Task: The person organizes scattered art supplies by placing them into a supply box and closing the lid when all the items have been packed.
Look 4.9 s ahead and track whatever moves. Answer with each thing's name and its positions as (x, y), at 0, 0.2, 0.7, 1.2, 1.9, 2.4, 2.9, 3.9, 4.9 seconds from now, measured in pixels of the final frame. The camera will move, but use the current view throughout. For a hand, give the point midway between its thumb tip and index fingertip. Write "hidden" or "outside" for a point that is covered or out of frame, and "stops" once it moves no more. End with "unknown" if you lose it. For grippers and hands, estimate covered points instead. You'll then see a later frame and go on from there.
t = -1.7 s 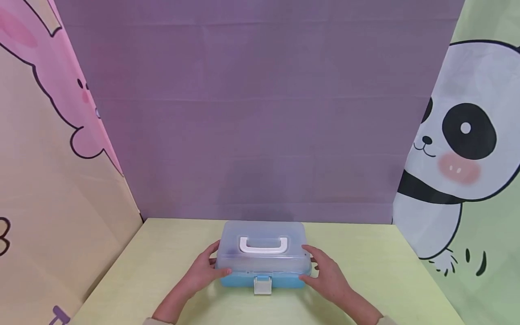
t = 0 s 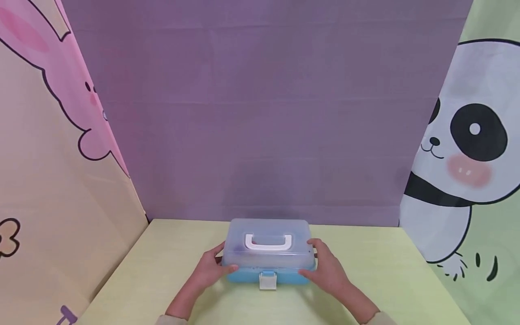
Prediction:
right hand: (295, 253) (294, 253) (267, 278) (266, 283) (265, 277) (265, 261) (263, 267) (263, 271) (267, 269)

